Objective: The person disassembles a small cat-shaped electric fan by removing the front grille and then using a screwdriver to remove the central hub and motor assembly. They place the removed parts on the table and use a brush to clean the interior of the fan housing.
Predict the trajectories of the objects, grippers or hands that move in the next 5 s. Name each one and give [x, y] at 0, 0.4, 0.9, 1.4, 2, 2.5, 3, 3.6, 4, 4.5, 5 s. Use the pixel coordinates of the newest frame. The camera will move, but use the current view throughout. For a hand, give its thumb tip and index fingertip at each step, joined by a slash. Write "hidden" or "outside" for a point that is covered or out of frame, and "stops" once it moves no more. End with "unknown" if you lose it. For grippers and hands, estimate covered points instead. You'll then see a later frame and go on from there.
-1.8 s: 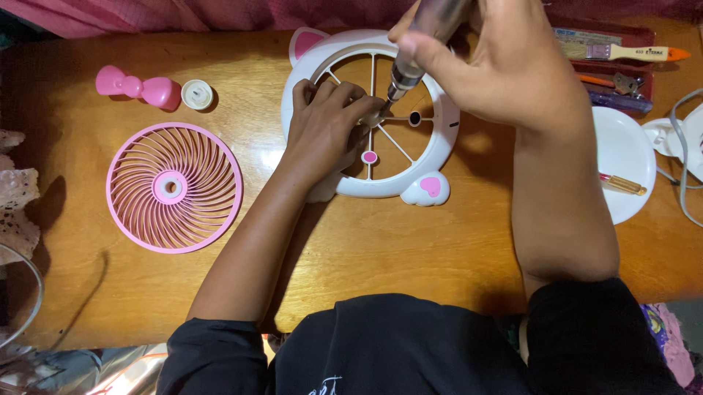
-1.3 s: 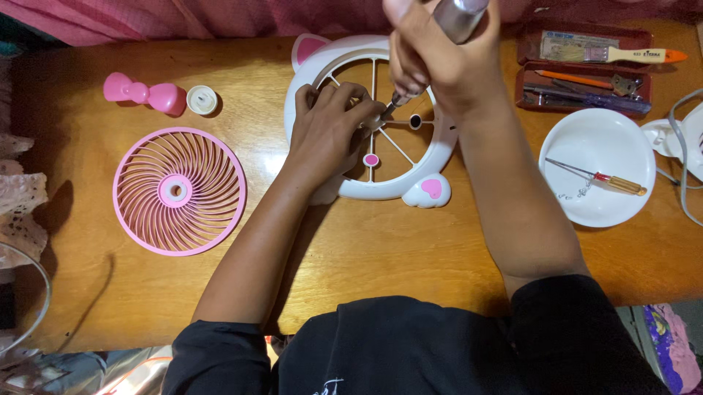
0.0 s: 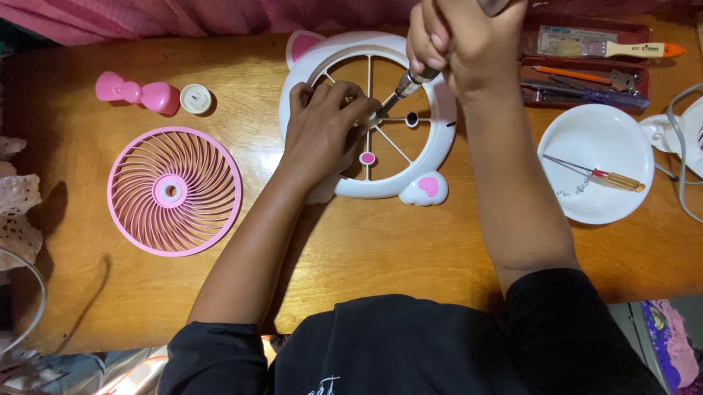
large metallic screwdriver: [439, 53] [428, 44] [424, 31] [411, 33] [417, 42] [416, 37] [409, 37] [402, 37] [408, 40] [416, 41] [428, 42]
right hand: outside/[452, 37] outside/[425, 9] [409, 42]/[449, 15] [400, 42]/[416, 33] [397, 16]/[414, 25] [385, 46]/[415, 27] unknown

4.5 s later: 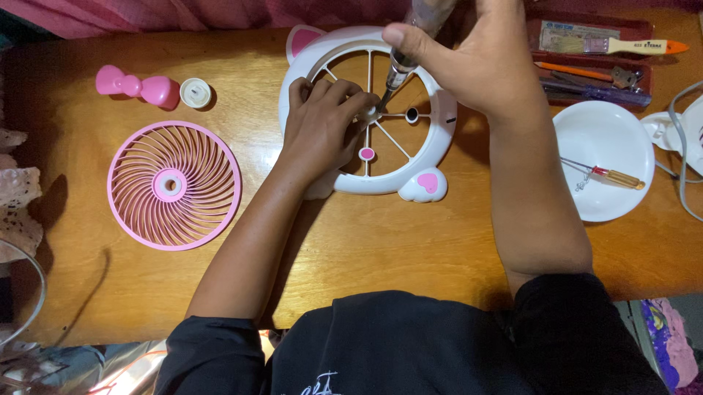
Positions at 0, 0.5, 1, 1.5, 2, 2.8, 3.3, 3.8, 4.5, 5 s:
large metallic screwdriver: [417, 33] [430, 33] [432, 37] [429, 44] [402, 40] [377, 16] [444, 10] [472, 13] [632, 29] outside
white bowl: [600, 160] [600, 160] [600, 160] [600, 160] [600, 160] [600, 160] [600, 160] [600, 160] [600, 160] [619, 167]
left hand: [361, 131]/[374, 104] [361, 131]/[375, 104] [366, 133]/[370, 107] [368, 126]/[368, 108] [369, 123]/[364, 104] [370, 123]/[366, 97] [362, 127]/[368, 110] [375, 103]/[367, 100] [475, 123]/[479, 113] [517, 165]/[538, 143]
right hand: [394, 34]/outside [407, 45]/outside [412, 52]/[433, 12] [421, 64]/[440, 39] [390, 44]/[411, 17] [367, 46]/outside outside outside outside outside

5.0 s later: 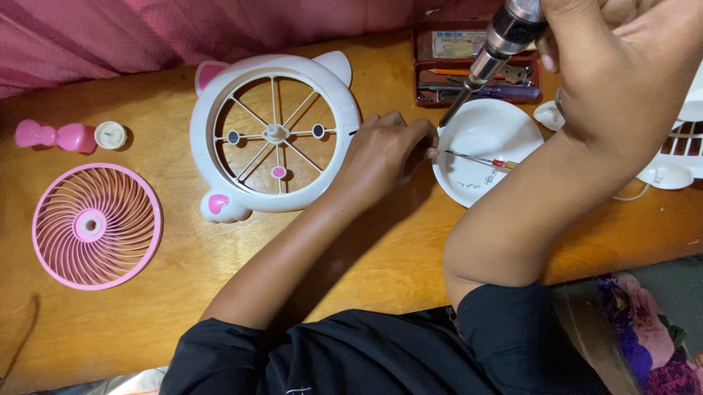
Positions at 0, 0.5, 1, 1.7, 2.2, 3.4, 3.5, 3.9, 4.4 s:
large metallic screwdriver: [507, 35] [509, 38] [493, 38] [368, 37] [263, 62] [232, 58] [234, 58] [239, 56] [240, 61]
white bowl: [485, 149] [498, 142] [495, 143] [412, 124] stops
left hand: [416, 160]/[427, 138] [453, 147]/[455, 133] [441, 142]/[450, 122] [347, 129]/[336, 94] [262, 143]/[268, 107] [259, 148]/[271, 111] [259, 151]/[272, 113] [269, 152]/[273, 118] [260, 150]/[271, 115]
right hand: outside/[571, 9] outside/[568, 25] outside/[537, 17] outside [256, 46]/[279, 7] [200, 45]/[220, 17] unknown

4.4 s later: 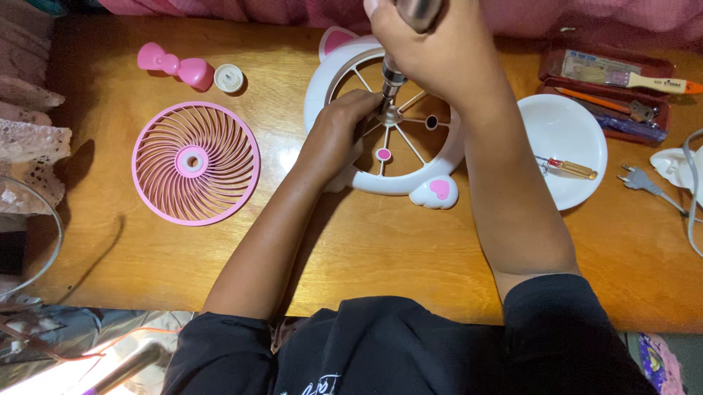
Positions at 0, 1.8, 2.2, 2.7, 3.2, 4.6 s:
large metallic screwdriver: [406, 38] hidden [394, 32] [392, 36] [396, 38] [410, 47]

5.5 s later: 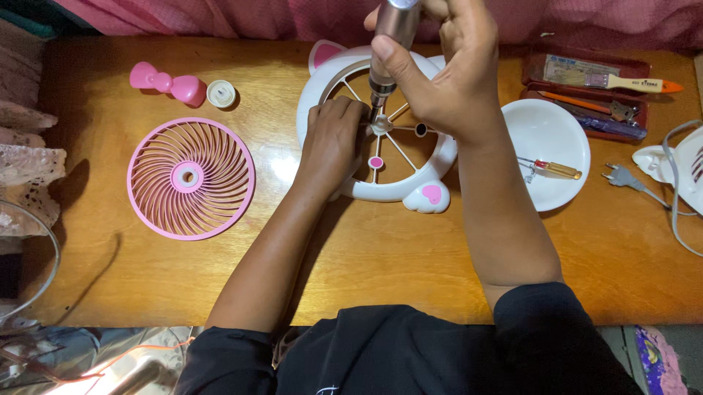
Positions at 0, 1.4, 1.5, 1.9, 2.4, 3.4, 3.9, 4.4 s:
large metallic screwdriver: [390, 46] [391, 42] [383, 41] [384, 46] [415, 62] [405, 47] [409, 46] [411, 44]
right hand: [377, 41]/[401, 3] [389, 71]/outside [377, 67]/outside [351, 63]/[373, 23] [365, 98]/[391, 45] [385, 69]/[405, 29] [407, 65]/[422, 18] [410, 51]/[429, 11]

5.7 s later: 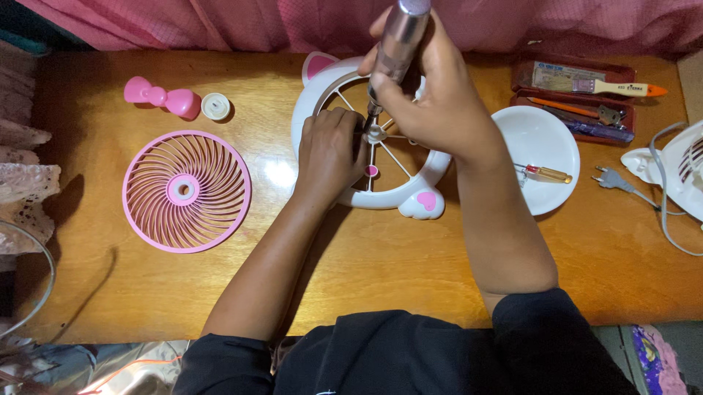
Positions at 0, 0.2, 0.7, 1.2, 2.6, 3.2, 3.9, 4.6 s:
large metallic screwdriver: [394, 55] [391, 56] [418, 51] [438, 56] [444, 68] [445, 72] [449, 69] [450, 63]
small white fan hub piece: [375, 134] [375, 134] [375, 134] [375, 135] [368, 116] [371, 118] [365, 117] [365, 118]
left hand: [363, 141]/[358, 127] [363, 141]/[356, 127] [361, 157]/[356, 129] [361, 145]/[360, 129] [355, 121]/[352, 114] [356, 122]/[351, 118] [364, 125]/[366, 100] [362, 123]/[362, 103]
right hand: [368, 76]/[386, 28] [356, 81]/[386, 53] [381, 65]/[411, 40] [419, 55]/[451, 44] [445, 46]/[466, 37] [446, 29]/[458, 25] [518, 11]/[521, 16] [527, 12]/[529, 1]

